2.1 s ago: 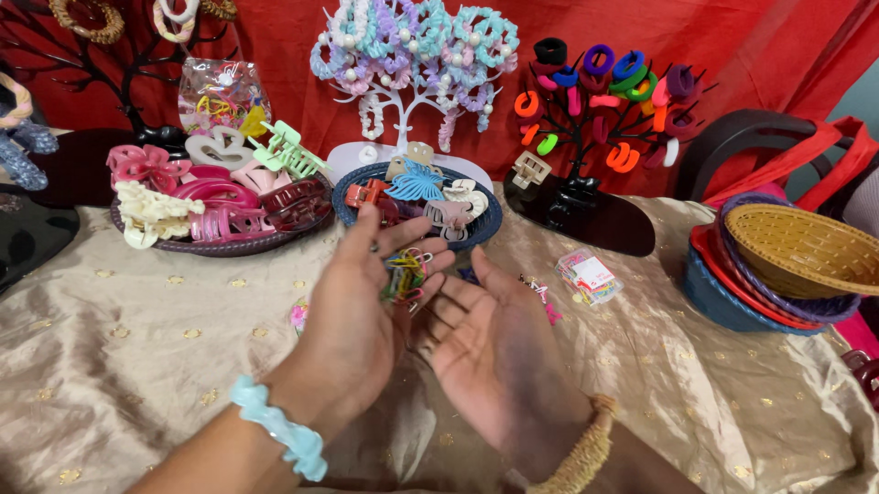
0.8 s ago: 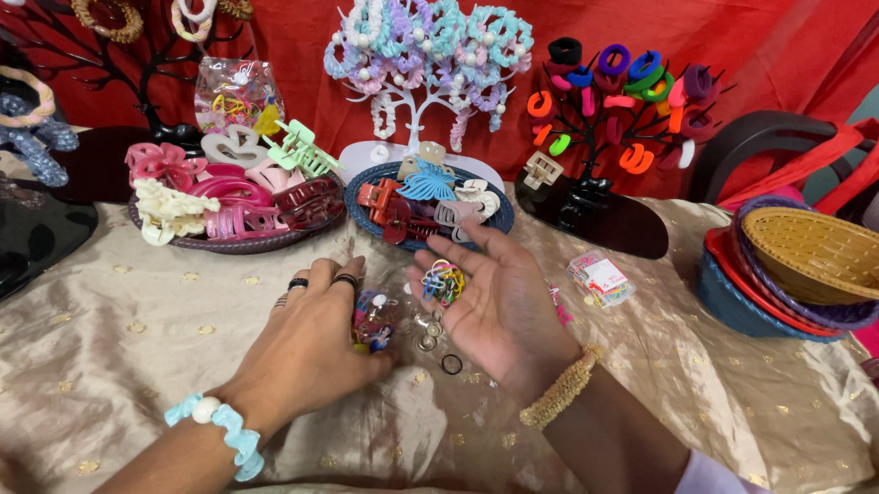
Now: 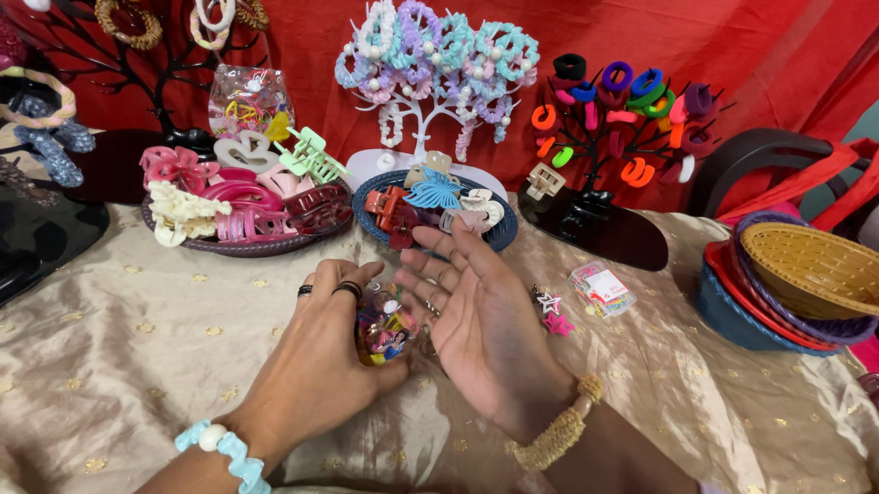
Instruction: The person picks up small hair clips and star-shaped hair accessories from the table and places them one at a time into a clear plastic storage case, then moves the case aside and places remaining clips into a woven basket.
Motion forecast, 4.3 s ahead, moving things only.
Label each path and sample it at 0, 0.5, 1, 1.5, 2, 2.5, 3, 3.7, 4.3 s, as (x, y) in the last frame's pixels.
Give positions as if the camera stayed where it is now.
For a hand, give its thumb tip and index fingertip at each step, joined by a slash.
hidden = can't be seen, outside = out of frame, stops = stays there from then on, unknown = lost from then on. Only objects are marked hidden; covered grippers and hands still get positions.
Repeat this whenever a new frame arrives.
clear plastic pouch with loop handle: (385, 327) (393, 329) (407, 335) (405, 337) (411, 308) (388, 271) (406, 270) (434, 279) (446, 305)
left hand: (402, 362)/(376, 262) (414, 362)/(388, 254) (426, 365)/(394, 245) (429, 356)/(400, 247) (417, 350)/(397, 240) (418, 304)/(340, 207) (423, 298)/(393, 236) (403, 265)/(420, 263) (424, 265)/(448, 266)
right hand: (467, 223)/(420, 235) (402, 289)/(403, 271) (402, 286)/(404, 263) (399, 288)/(402, 265) (437, 266)/(441, 246) (446, 249)/(453, 231) (428, 290)/(424, 243) (435, 308)/(436, 269) (436, 321)/(430, 290)

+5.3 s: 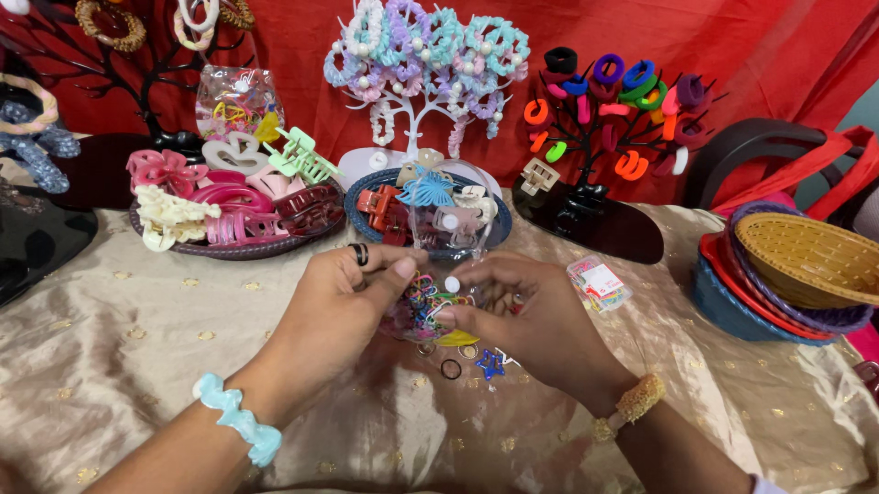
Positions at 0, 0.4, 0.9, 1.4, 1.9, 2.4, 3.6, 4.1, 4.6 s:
clear plastic pouch with loop handle: (434, 303) (437, 319) (419, 332) (375, 293) (411, 324) (389, 306) (337, 319) (349, 321) (354, 324)
left hand: (411, 262)/(436, 261) (429, 278)/(432, 255) (435, 306)/(441, 269) (372, 264)/(380, 248) (414, 294)/(425, 269) (391, 272)/(398, 254) (335, 271)/(348, 287) (344, 272)/(359, 288) (353, 273)/(366, 289)
right hand: (448, 323)/(453, 290) (457, 299)/(496, 221) (461, 288)/(454, 261) (533, 257)/(522, 255) (444, 286)/(440, 268) (457, 289)/(445, 262) (410, 357)/(400, 325) (477, 323)/(471, 303) (479, 323)/(478, 318)

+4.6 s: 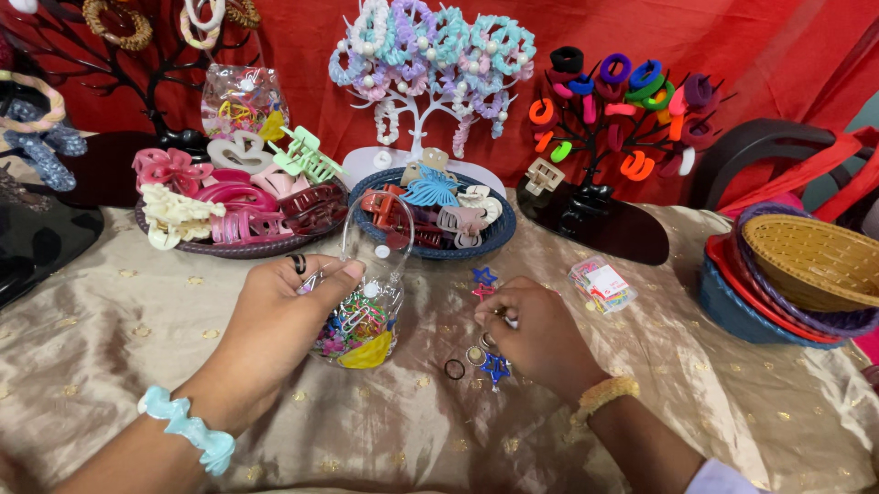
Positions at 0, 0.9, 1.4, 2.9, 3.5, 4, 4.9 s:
clear plastic pouch with loop handle: (358, 320) (369, 321) (372, 321) (384, 321) (386, 321) stops
left hand: (358, 269)/(370, 285) (367, 273)/(379, 287) (371, 274)/(382, 288) (384, 272)/(395, 286) (388, 272)/(399, 284) (389, 275)/(400, 288) (394, 276)/(404, 287)
right hand: (483, 321)/(482, 316) (505, 330)/(502, 323) (513, 313)/(517, 308) (550, 318)/(548, 324) (557, 353)/(558, 354) (576, 318)/(566, 323) (536, 343)/(534, 350)

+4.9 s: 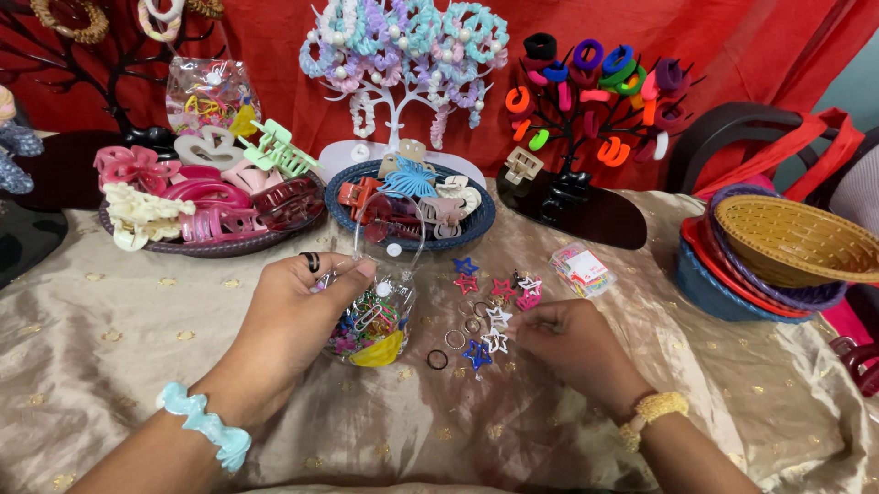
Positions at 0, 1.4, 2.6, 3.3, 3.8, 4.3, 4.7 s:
clear plastic pouch with loop handle: (371, 320) (370, 314) (372, 307) (380, 312) (416, 329) (408, 326) (406, 318)
bunch of star-shaped hair clips: (493, 310) (493, 310) (470, 316) (485, 333) (493, 354) stops
left hand: (371, 271)/(382, 281) (369, 266)/(381, 278) (372, 257)/(386, 269) (376, 265)/(389, 278) (425, 318)/(437, 296) (414, 302)/(428, 294) (423, 305)/(434, 293)
right hand: (518, 332)/(516, 339) (496, 324)/(497, 325) (442, 337)/(449, 286) (468, 311)/(468, 269) (447, 281)/(434, 264) (455, 299)/(439, 286) (453, 297)/(442, 290)

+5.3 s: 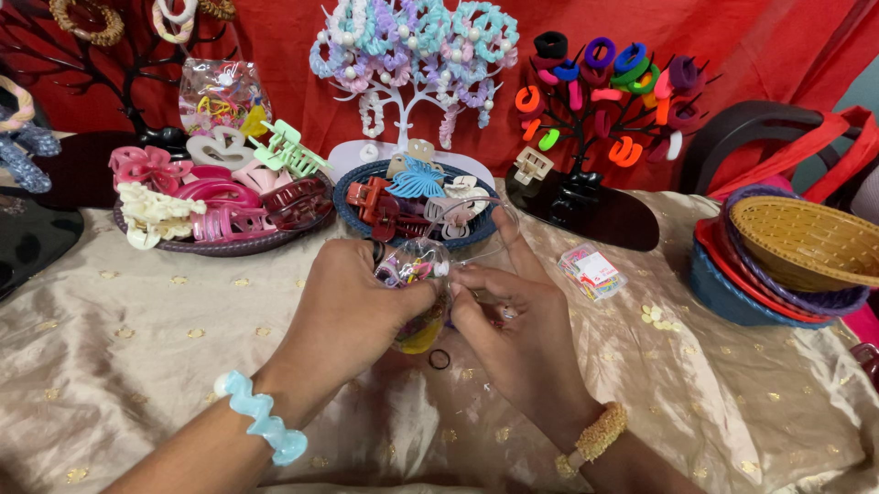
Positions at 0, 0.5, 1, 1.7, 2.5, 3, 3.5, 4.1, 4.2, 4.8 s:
clear plastic pouch with loop handle: (415, 291) (411, 283) (413, 285) (415, 280) (432, 293) (440, 318) (413, 319) (359, 278) (341, 269) (150, 42)
left hand: (426, 287)/(428, 283) (425, 286)/(416, 282) (429, 276)/(438, 268) (421, 256)/(439, 251) (447, 270)/(462, 266) (456, 294)/(471, 270) (402, 264)/(420, 276) (289, 180)/(325, 228) (275, 168)/(310, 216) (45, 148)/(77, 142)
right hand: (457, 297)/(448, 278) (457, 284)/(456, 262) (456, 277)/(440, 256) (423, 315)/(420, 249) (473, 277)/(461, 251) (490, 278)/(481, 258) (457, 279)/(462, 249) (380, 277)/(367, 203) (364, 268)/(352, 193) (153, 34)/outside

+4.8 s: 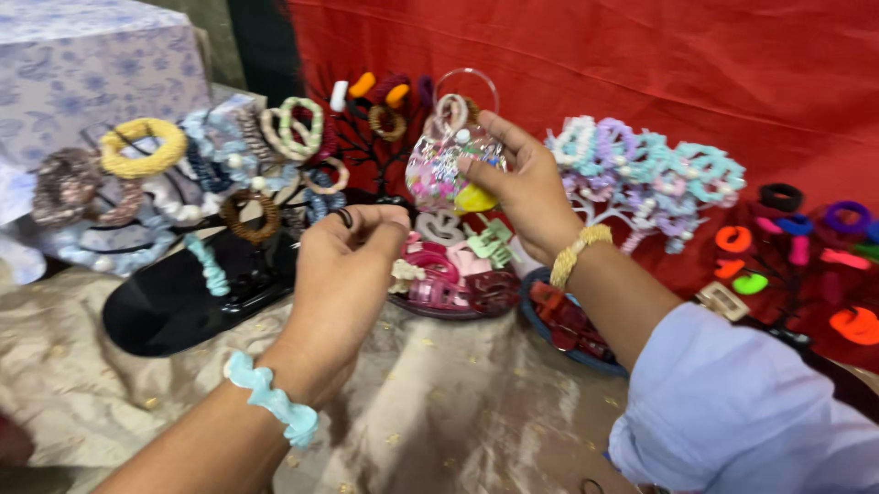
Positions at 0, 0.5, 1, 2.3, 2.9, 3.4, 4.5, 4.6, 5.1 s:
clear plastic pouch with loop handle: (455, 165) (377, 135) (362, 133) (321, 125) hidden hidden (374, 220) stops
left hand: (397, 226)/(408, 223) (365, 227)/(374, 226) (362, 227)/(369, 226) (336, 230)/(343, 226) (328, 230)/(334, 225) (337, 234)/(342, 231) (558, 429)/(552, 424) (558, 442)/(545, 429) (595, 485)/(581, 456)
right hand: (462, 163)/(471, 114) (388, 134)/(395, 88) (368, 134)/(367, 93) (334, 143)/(309, 101) (331, 136)/(313, 114) (335, 147)/(316, 114) (669, 426)/(658, 410) (675, 450)/(672, 420) outside/(640, 446)

